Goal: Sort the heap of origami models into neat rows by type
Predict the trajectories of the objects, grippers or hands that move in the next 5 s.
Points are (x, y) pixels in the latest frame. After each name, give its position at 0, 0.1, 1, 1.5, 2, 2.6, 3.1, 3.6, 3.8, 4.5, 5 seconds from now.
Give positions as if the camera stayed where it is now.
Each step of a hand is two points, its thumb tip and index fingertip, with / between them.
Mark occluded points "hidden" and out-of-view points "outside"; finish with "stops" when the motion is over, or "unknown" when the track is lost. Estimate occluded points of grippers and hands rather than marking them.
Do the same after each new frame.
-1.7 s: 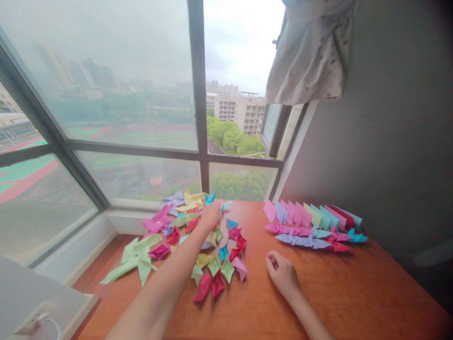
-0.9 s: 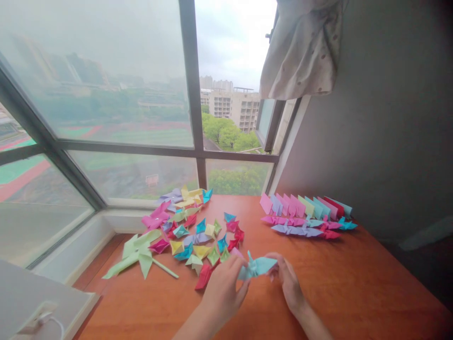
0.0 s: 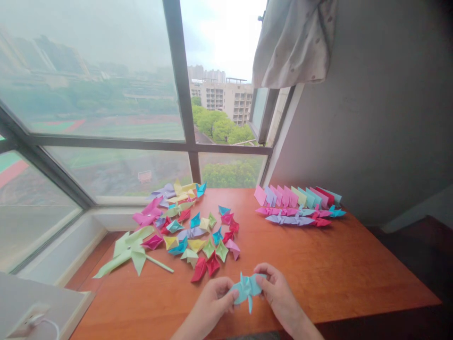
pale blue paper crane: (248, 288) (248, 290) (253, 271) (334, 232) (338, 222) stops
lavender paper crane: (191, 233) (191, 233) (191, 233) (191, 233) (191, 233) (191, 233) (191, 233) (191, 233) (191, 233) (194, 232) (214, 232)
left hand: (241, 291)/(237, 301) (240, 292)/(236, 304) (249, 283)/(245, 296) (248, 287)/(247, 298) (247, 289)/(246, 300) (247, 288)/(247, 299) (247, 289)/(249, 299) (240, 283)/(242, 292) (211, 251)/(212, 254) (188, 231)/(190, 233) (202, 240)/(205, 240)
right hand: (255, 278)/(254, 275) (259, 276)/(258, 275) (258, 279)/(255, 284) (333, 244)/(334, 249) (339, 229)/(339, 231) (337, 228)/(337, 229) (340, 229)/(340, 230) (279, 245)/(279, 247) (268, 251)/(268, 254) (269, 250)/(269, 255) (263, 251)/(262, 250)

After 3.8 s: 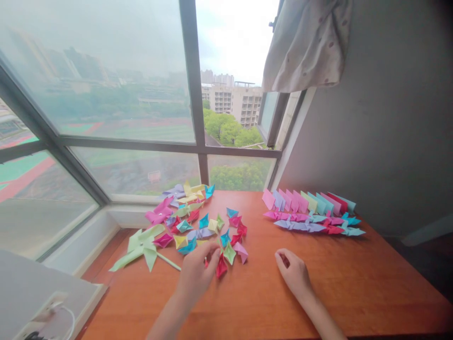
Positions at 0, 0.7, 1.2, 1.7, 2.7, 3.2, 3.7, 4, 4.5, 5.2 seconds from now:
lavender paper crane: (200, 233) (204, 232) (225, 232) (263, 279) (257, 298) (257, 292) (251, 275) (258, 276) (268, 274) (284, 231)
left hand: (220, 251)/(221, 254) (197, 231)/(200, 233) (212, 240)/(215, 240) (258, 299)/(265, 294) (257, 304)/(253, 311) (249, 294)/(245, 303) (249, 280)/(245, 291) (259, 284)/(255, 298) (263, 290)/(259, 304) (251, 293)/(248, 306)
right hand: (277, 255)/(277, 259) (278, 255)/(277, 260) (272, 255)/(271, 255) (264, 275)/(264, 273) (265, 297)/(263, 292) (276, 283)/(273, 279) (276, 279)/(273, 279) (265, 285)/(263, 289) (277, 280)/(274, 284) (290, 237)/(291, 241)

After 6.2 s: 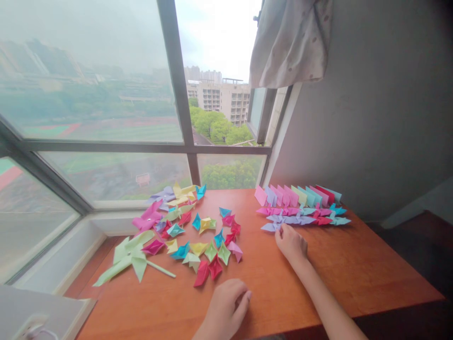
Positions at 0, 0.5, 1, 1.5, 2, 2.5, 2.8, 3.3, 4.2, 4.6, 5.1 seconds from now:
light green paper crane: (179, 211) (179, 211) (179, 211) (179, 211) (179, 211) (181, 210) (181, 212) (206, 222) (251, 294) (248, 296) (247, 280)
left hand: (246, 294)/(245, 307) (246, 293)/(245, 305) (247, 294)/(246, 306) (218, 279)/(222, 279) (173, 224)/(174, 221) (171, 214)/(170, 214) (176, 217)/(173, 222) (199, 229)/(199, 234) (246, 299)/(245, 309) (243, 300)/(240, 314) (238, 284)/(235, 299)
right hand: (279, 231)/(281, 234) (283, 227)/(287, 231) (280, 231)/(285, 235) (266, 259)/(269, 269) (265, 259)/(268, 269) (265, 259)/(269, 270) (265, 259)/(269, 270) (265, 257)/(265, 265) (256, 287)/(255, 290) (257, 284)/(256, 281) (273, 269)/(271, 270)

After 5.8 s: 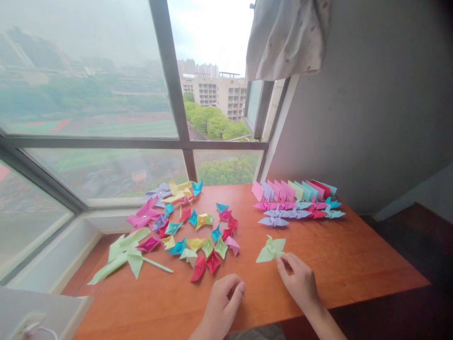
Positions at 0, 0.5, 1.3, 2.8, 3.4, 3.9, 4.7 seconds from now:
light green paper crane: (271, 249) (295, 227) (293, 224) stops
pink paper crane: (182, 201) (182, 201) (182, 201) (182, 201) (182, 201) (187, 201) (251, 273)
left hand: (245, 283)/(243, 301) (244, 284)/(242, 302) (244, 284)/(242, 302) (199, 264)/(207, 257) (181, 199)/(182, 196) (184, 202)/(183, 205) (240, 277)/(246, 275)
right hand: (279, 261)/(278, 266) (301, 237)/(304, 243) (298, 232)/(300, 238) (271, 250)/(276, 261) (269, 250)/(273, 262) (269, 250)/(273, 261) (266, 258)/(258, 258)

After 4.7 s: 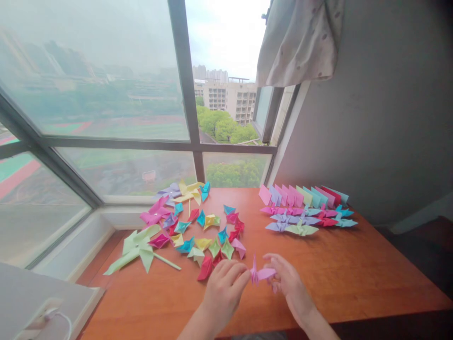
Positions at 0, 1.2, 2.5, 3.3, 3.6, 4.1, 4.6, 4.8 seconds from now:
pink paper crane: (258, 274) (253, 288) (274, 261) (326, 231) (324, 230) stops
left hand: (246, 278)/(252, 277) (250, 294)/(245, 304) (253, 286)/(253, 296) (251, 288)/(251, 299) (250, 288)/(251, 298) (251, 289)/(253, 297) (211, 204)/(212, 204) (207, 194)/(204, 193)
right hand: (273, 261)/(264, 261) (259, 284)/(259, 280) (279, 272)/(279, 277) (328, 239)/(327, 243) (325, 236)/(326, 239) (323, 237)/(324, 239) (272, 251)/(272, 258) (272, 252)/(271, 258)

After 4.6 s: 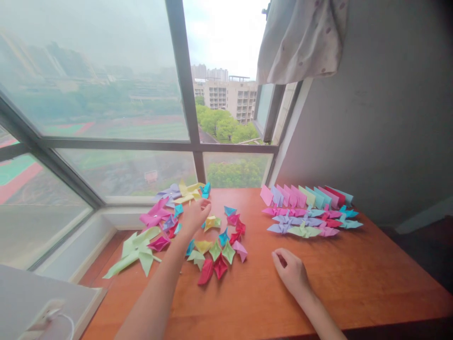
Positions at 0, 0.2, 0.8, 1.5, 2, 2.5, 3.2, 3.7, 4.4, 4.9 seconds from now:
bright turquoise paper crane: (205, 191) (206, 190) (206, 190) (265, 257) (258, 296) (254, 299) (249, 276) (254, 280) (264, 280) (275, 279)
left hand: (211, 206)/(212, 206) (207, 195)/(204, 194) (210, 195)/(208, 194) (256, 258)/(251, 255) (255, 306)/(250, 310) (247, 304)/(245, 313) (248, 288)/(243, 296) (260, 300)/(256, 300) (271, 302)/(267, 308) (276, 298)/(273, 305)
right hand: (274, 254)/(274, 261) (274, 255)/(274, 261) (273, 253)/(273, 261) (290, 251)/(278, 253) (264, 289)/(266, 288) (268, 284)/(267, 285) (267, 295)/(263, 288) (262, 293)/(261, 296) (274, 295)/(271, 298) (285, 288)/(282, 288)

